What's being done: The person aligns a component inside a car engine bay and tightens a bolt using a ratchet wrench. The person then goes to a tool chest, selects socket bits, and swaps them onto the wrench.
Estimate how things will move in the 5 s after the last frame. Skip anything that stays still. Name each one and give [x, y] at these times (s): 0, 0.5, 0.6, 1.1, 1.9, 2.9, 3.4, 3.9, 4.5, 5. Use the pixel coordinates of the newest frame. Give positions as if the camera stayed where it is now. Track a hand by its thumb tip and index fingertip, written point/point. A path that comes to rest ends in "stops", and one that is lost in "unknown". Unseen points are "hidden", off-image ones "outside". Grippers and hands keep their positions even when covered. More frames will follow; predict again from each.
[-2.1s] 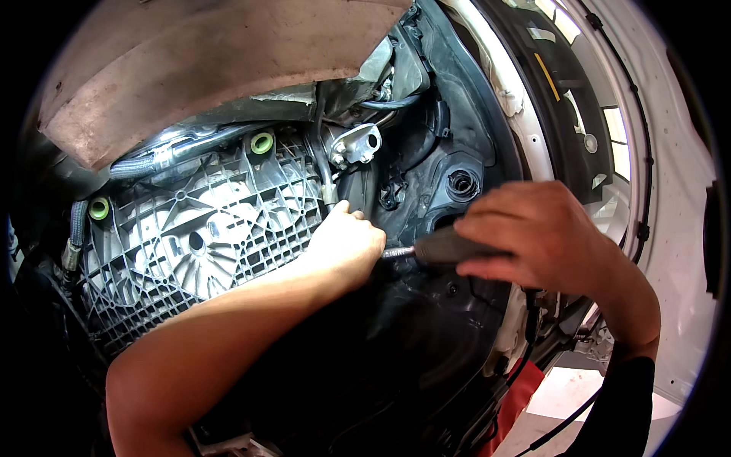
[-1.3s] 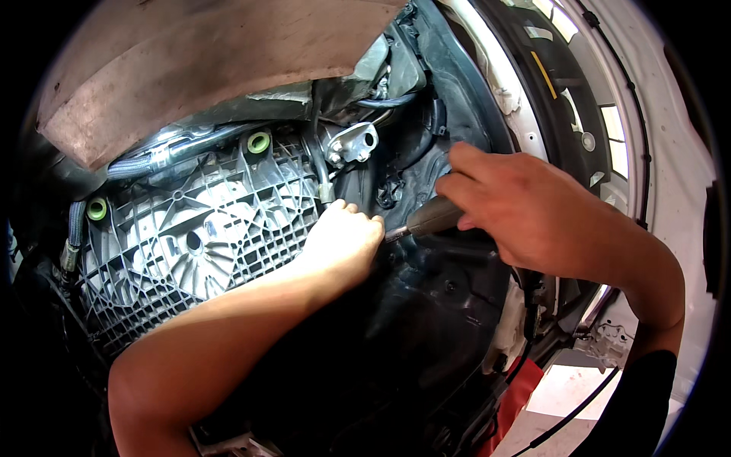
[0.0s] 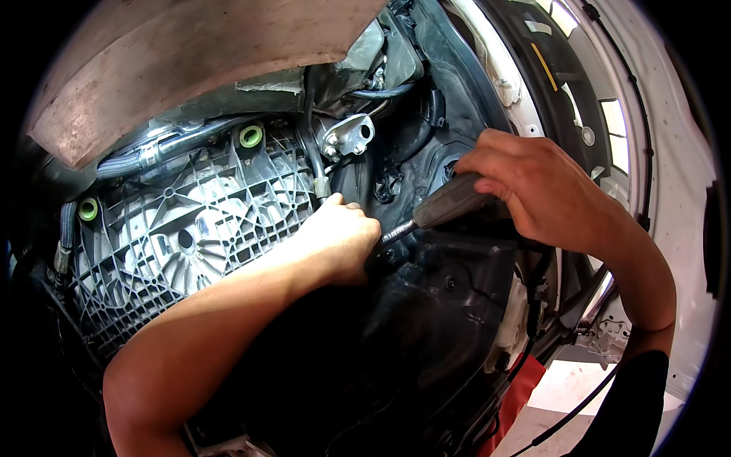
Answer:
ratchet wrench with dark grey handle: [432, 210] [436, 218] [433, 223] [417, 235] [466, 230] outside outside outside outside outside
left hand: [357, 277]/[353, 253] [355, 276]/[354, 252] [354, 275]/[354, 252] [349, 265]/[358, 247] [405, 261]/[413, 225] unknown
right hand: [485, 186]/[479, 177] [496, 196]/[487, 184] [496, 208]/[483, 190] [455, 258]/[434, 200] [525, 260]/[549, 220] unknown

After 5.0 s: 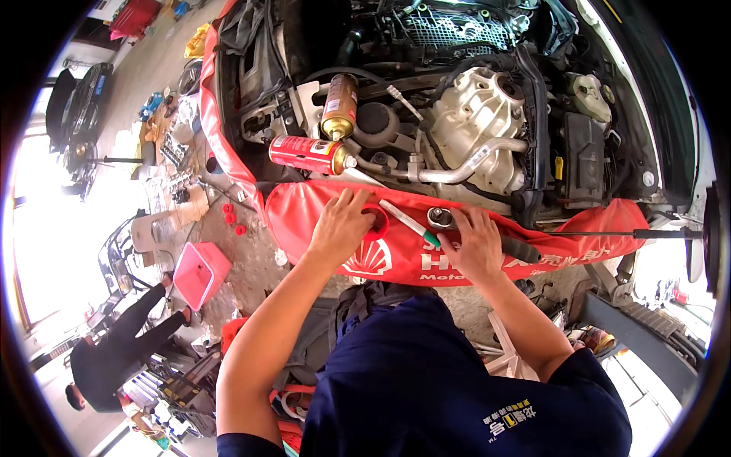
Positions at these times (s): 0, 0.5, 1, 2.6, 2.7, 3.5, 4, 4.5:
short chrome socket: hidden [349, 245] [361, 235] [130, 327] [128, 326] hidden hidden hidden
left hand: [369, 226]/[368, 221] [358, 235]/[357, 225] [367, 231]/[367, 222] [127, 320]/[125, 319] [125, 319]/[123, 318] [116, 333]/[121, 330] [127, 358]/[128, 354] [133, 369]/[133, 367]
right hand: [447, 233]/[455, 214] [387, 228]/[392, 221] [392, 217]/[394, 207] [124, 314]/[123, 315] [122, 313]/[122, 315] [118, 329]/[117, 330] [125, 358]/[124, 358] [130, 369]/[132, 370]

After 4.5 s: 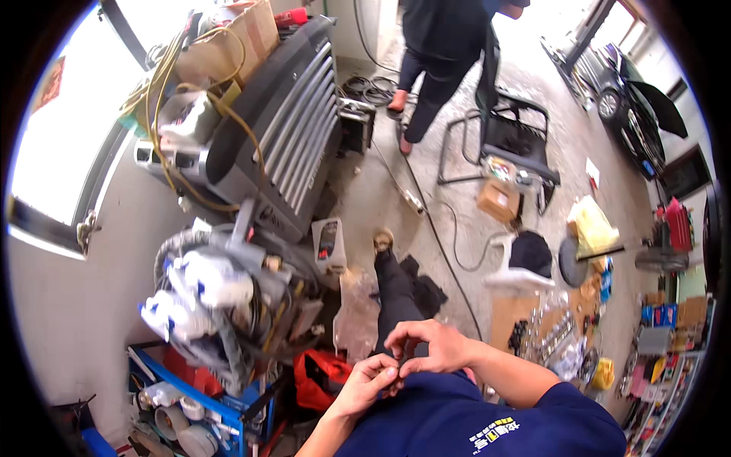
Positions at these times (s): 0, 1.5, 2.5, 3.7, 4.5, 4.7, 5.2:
short chrome socket: hidden [355, 121] [361, 104] [360, 97] [361, 67] stops
tool chest drawer of sockets: [295, 120] [339, 104] [340, 147] stops
chrome bit socket: hidden hidden hidden [347, 73] [359, 53] stops
left hand: [391, 367]/[398, 372] [341, 115]/[346, 115] [347, 100]/[354, 102] [345, 93]/[351, 97] [347, 66]/[354, 65] stops
right hand: [398, 361]/[389, 342] [387, 77]/[385, 78] [380, 82]/[375, 79] [349, 70]/[346, 73] [364, 54]/[358, 47] [364, 53]/[358, 45] [366, 58]/[362, 50]

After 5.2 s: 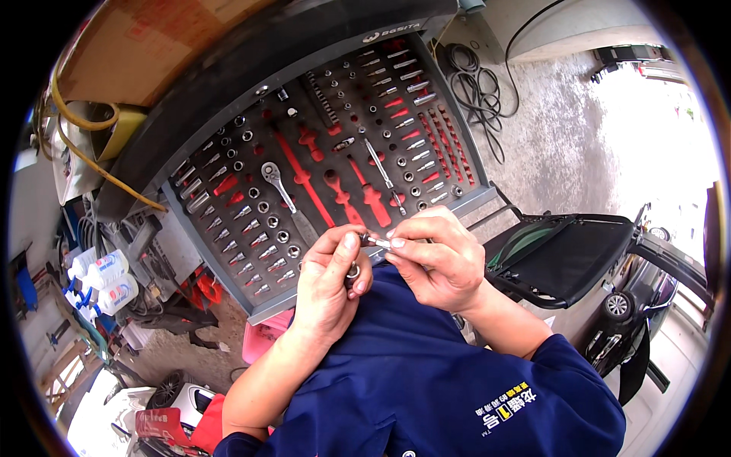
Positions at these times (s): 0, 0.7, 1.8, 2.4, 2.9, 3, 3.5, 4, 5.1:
short chrome socket: [352, 271] [313, 253] [339, 256] [331, 242] [327, 237] [326, 234] hidden hidden hidden
small dark bolt: [364, 239] [324, 225] [344, 231] [339, 219] [333, 211] [331, 210] [355, 215] [363, 233] [341, 257]
chrome bit socket: [383, 243] [440, 120] hidden hidden hidden hidden hidden hidden hidden
small chrome bit socket: hidden hidden [387, 97] [384, 94] [381, 91] [384, 92] [369, 216] [375, 231] [353, 254]
left hand: [345, 235]/[363, 231] [309, 222]/[318, 221] [339, 229]/[346, 230] [329, 217]/[338, 218] [322, 211]/[330, 205] [322, 208]/[330, 200] [341, 210]/[353, 205] [353, 232]/[358, 223] [331, 255]/[339, 243]
right hand: [390, 252]/[399, 242] [444, 124]/[444, 118] [401, 139]/[408, 111] [375, 94]/[383, 86] [382, 92]/[386, 82] [389, 94]/[391, 84] [379, 221]/[377, 206] [387, 235]/[385, 220] [349, 256]/[357, 254]

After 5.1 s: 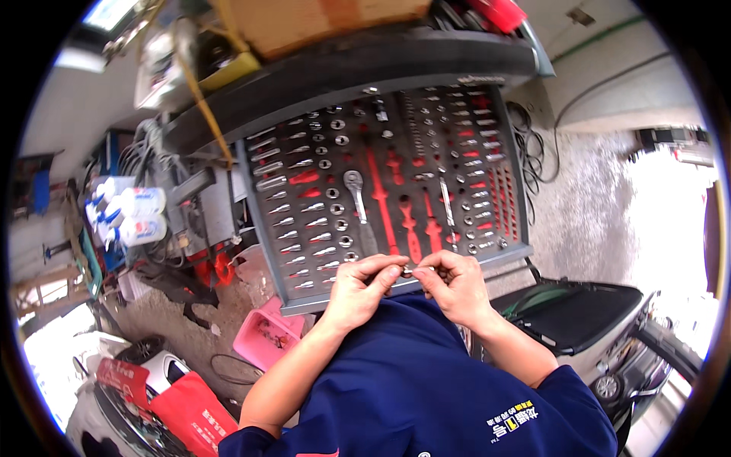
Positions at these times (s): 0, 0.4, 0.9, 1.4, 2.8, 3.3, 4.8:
short chrome socket: hidden [303, 304] [355, 381] [360, 400] hidden hidden [307, 434]
small dark bolt: [404, 271] [297, 288] hidden hidden hidden hidden hidden
tool chest drawer of sockets: [388, 192] [388, 192] [388, 192] [334, 150] hidden hidden hidden
small chrome bit socket: [413, 271] [363, 278] [345, 311] hidden hidden hidden hidden
left hand: [397, 267]/[405, 258] [286, 287]/[300, 280] [335, 387]/[341, 377] [349, 409]/[351, 405] outside/[328, 456] [320, 438]/[317, 436] [307, 435]/[306, 433]
right hand: [413, 271]/[417, 272] [354, 287]/[357, 284] [347, 314]/[342, 309] [332, 261]/[331, 255] [234, 419]/[234, 416] [275, 434]/[274, 433] [305, 437]/[303, 434]

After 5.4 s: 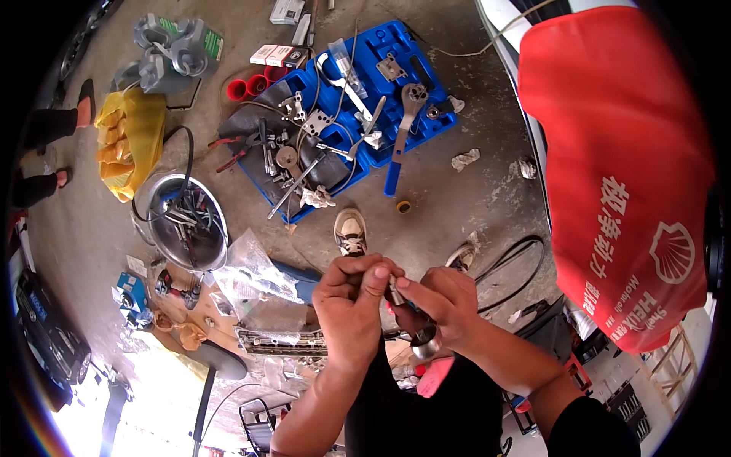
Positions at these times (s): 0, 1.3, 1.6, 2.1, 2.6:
small dark bolt: [391, 278] [417, 284] hidden hidden hidden
small chrome bit socket: [395, 292] [437, 288] hidden hidden hidden
stubby ratchet with black grip: [416, 327] [471, 319] [373, 228] [349, 212] [583, 411]
left hand: [376, 262]/[378, 260] [390, 275]/[410, 275] [308, 260]/[311, 258] [302, 307]/[303, 299] [574, 434]/[580, 425]
right hand: [389, 308]/[397, 278] [433, 294]/[434, 272] [356, 230]/[355, 236] [347, 213]/[347, 226] [578, 423]/[579, 406]

